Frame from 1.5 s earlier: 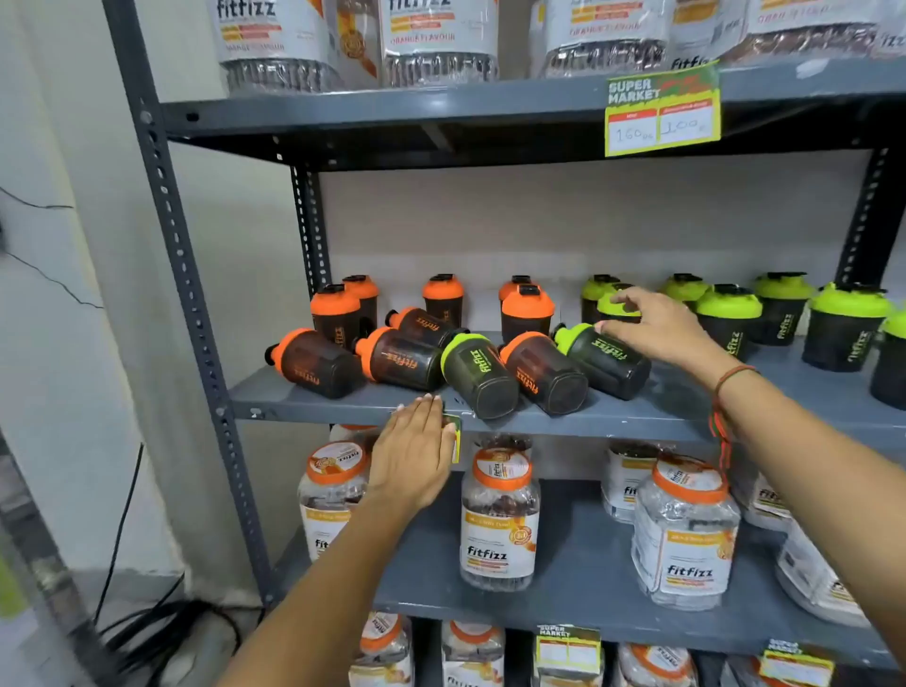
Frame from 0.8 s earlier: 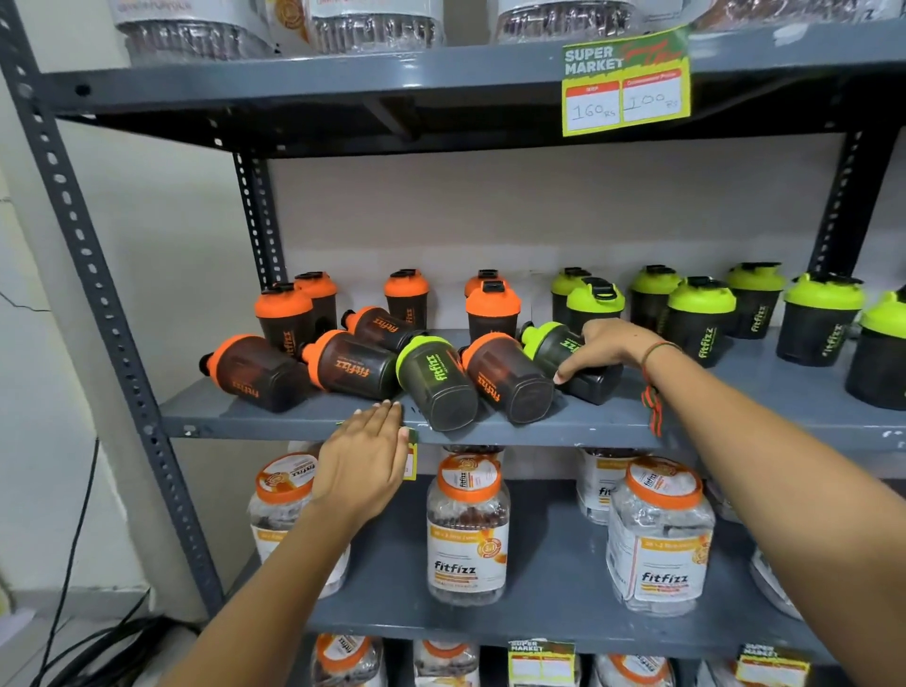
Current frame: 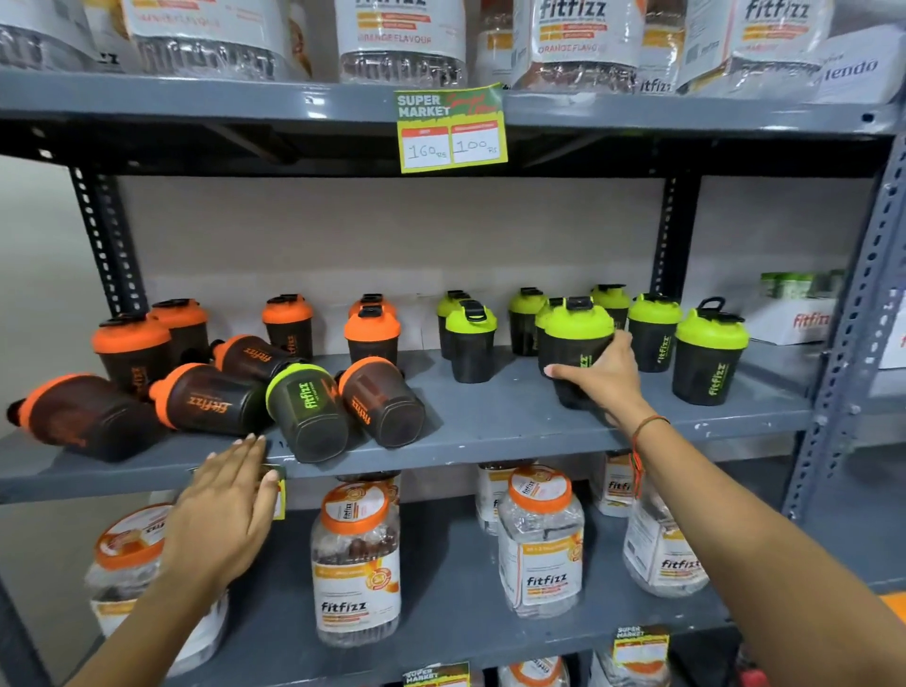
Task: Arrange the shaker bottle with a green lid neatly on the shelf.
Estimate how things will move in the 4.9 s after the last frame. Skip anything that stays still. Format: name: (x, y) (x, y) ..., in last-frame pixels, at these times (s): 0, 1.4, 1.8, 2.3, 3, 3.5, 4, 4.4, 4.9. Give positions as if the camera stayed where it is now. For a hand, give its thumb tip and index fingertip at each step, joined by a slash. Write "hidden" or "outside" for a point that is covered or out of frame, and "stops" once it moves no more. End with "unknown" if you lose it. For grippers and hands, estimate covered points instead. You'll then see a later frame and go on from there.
orange-lid shaker bottle: (381, 402) (383, 402) (389, 376) (391, 367) (378, 370) stops
green-lid shaker bottle: (307, 412) (307, 412) (307, 412) (307, 412) (307, 412) (312, 412) (313, 414) (302, 333) (475, 342)
left hand: (270, 474)/(257, 446) (285, 447)/(284, 420) stops
right hand: (546, 367)/(600, 342) (341, 405)/(395, 384) (367, 376)/(391, 359) (374, 390)/(408, 332) (389, 325)/(427, 296) (268, 384)/(315, 357) (259, 407)/(309, 386) (249, 322)/(314, 289) (442, 333)/(500, 314)

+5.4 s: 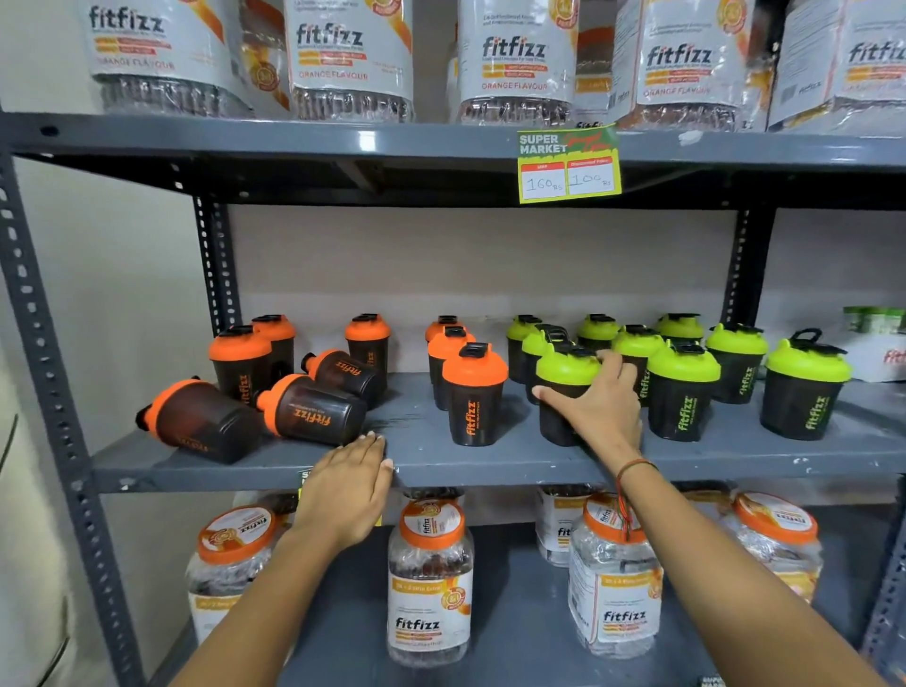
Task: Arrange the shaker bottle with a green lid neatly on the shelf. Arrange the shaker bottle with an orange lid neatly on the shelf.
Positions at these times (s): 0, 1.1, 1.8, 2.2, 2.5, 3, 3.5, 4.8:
orange-lid shaker bottle: (345, 375) (338, 371) (349, 347) (367, 361) (365, 362) (359, 348) stops
orange-lid shaker bottle: (311, 411) (311, 411) (311, 411) (311, 411) (311, 411) (311, 411) (310, 413) (338, 397)
left hand: (385, 460)/(380, 433) (384, 462)/(375, 435) (385, 465)/(377, 440) (387, 460)/(380, 433) (386, 459)/(380, 434) (325, 464)/(335, 446) (135, 470)/(138, 452) (151, 467)/(154, 449)
right hand: (534, 388)/(597, 358) (323, 377)/(347, 356) (326, 355)/(351, 347) (340, 368)/(388, 347) (336, 371)/(396, 346) (349, 342)/(385, 300) (276, 401)/(308, 355) (316, 401)/(371, 359)

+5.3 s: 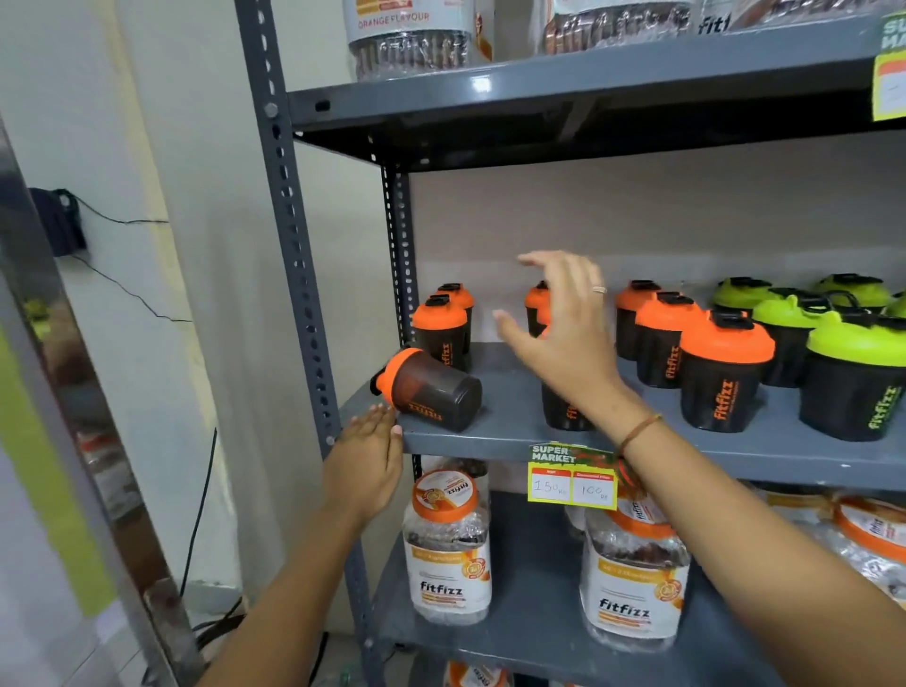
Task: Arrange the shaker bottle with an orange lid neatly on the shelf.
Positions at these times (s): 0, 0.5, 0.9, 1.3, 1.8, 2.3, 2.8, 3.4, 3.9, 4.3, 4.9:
orange-lid shaker bottle: (429, 390) (425, 383) (427, 358) (428, 362) (428, 370) stops
left hand: (393, 429)/(388, 413) (393, 426)/(389, 402) (392, 429)/(389, 406) (392, 428)/(390, 404) (394, 429)/(389, 405) (452, 413)/(405, 358) (459, 408)/(429, 380) (459, 404)/(418, 386) (462, 409)/(408, 372) (489, 422)/(491, 393) (516, 420)/(504, 397)
right hand: (502, 308)/(523, 263) (408, 408)/(445, 368) (408, 374)/(439, 348) (406, 381)/(442, 337) (407, 393)/(446, 342) (559, 371)/(622, 323) (550, 420)/(574, 382) (543, 424)/(562, 380) (541, 423)/(569, 367) (573, 404)/(592, 353) (595, 258)/(592, 230)

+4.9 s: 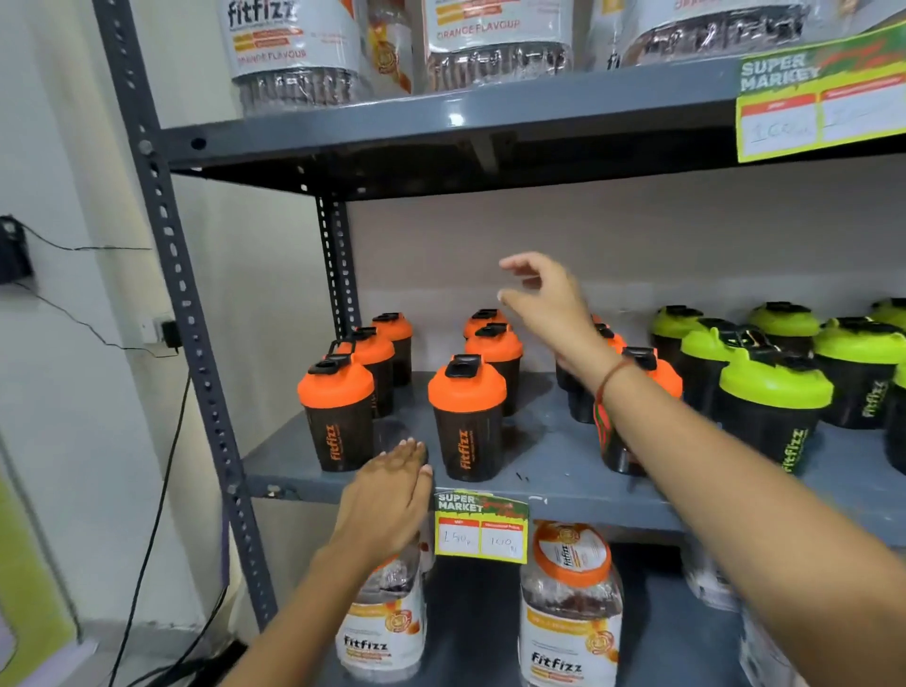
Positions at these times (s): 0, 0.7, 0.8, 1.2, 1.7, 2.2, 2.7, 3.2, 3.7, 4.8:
orange-lid shaker bottle: (637, 414) (637, 414) (637, 414) (637, 414) (637, 414) (637, 414) (637, 414) (637, 414) (637, 414) (600, 421)
left hand: (425, 464)/(420, 437) (422, 464)/(422, 437) (421, 464)/(422, 436) (422, 465)/(422, 442) (427, 483)/(423, 464) (426, 472)/(426, 462) (430, 489)/(426, 467) (422, 461)/(423, 432) (422, 463)/(419, 438) (422, 466)/(420, 448)
right hand: (502, 293)/(498, 265) (487, 366)/(474, 322) (486, 366)/(470, 326) (484, 364)/(466, 318) (474, 312)/(497, 305) (482, 325)/(485, 308) (486, 321)/(486, 293) (502, 255)/(511, 229) (615, 376)/(690, 318) (571, 469)/(624, 385)

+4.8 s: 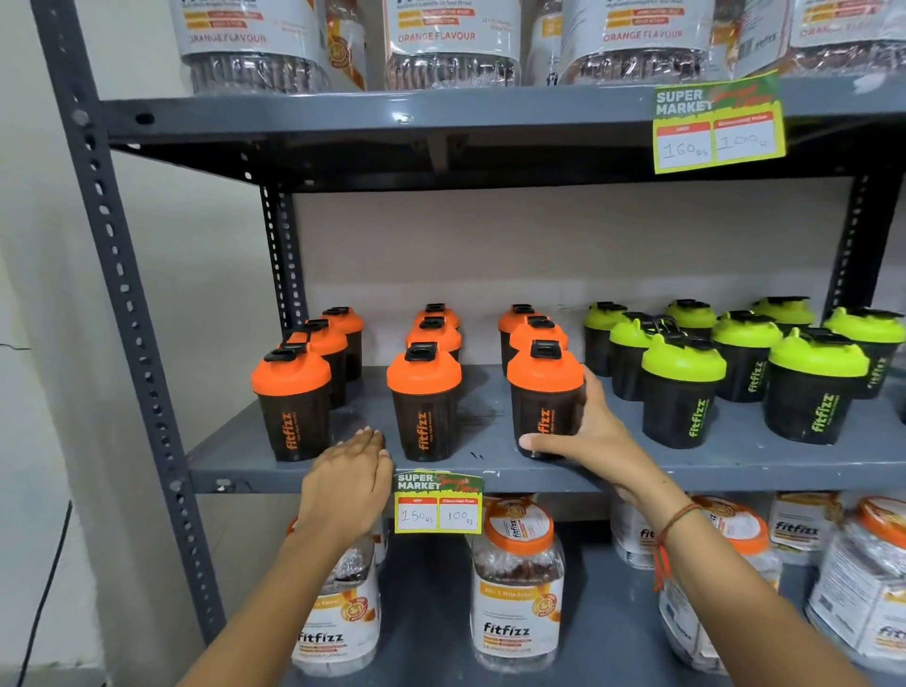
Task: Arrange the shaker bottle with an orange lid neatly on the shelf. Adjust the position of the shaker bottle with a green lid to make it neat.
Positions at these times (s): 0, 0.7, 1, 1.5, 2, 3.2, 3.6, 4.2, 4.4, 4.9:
green-lid shaker bottle: (813, 385) (813, 385) (813, 385) (813, 385) (813, 385) (829, 388) (846, 390) (862, 388) (862, 388) (836, 386)
left hand: (381, 451)/(378, 435) (381, 451)/(378, 434) (382, 450)/(379, 435) (380, 450)/(378, 429) (412, 406)/(426, 391) (742, 430)/(654, 403) (749, 432)/(665, 403) (869, 435)/(832, 400) (904, 458)/(819, 393) (880, 434)/(792, 412)
right hand: (522, 442)/(565, 368) (523, 349)/(536, 317) (523, 353)/(533, 318) (519, 340)/(539, 300) (660, 248)/(661, 231) (808, 423)/(813, 390) (816, 429)/(817, 386) (891, 389)/(890, 373) outside outside

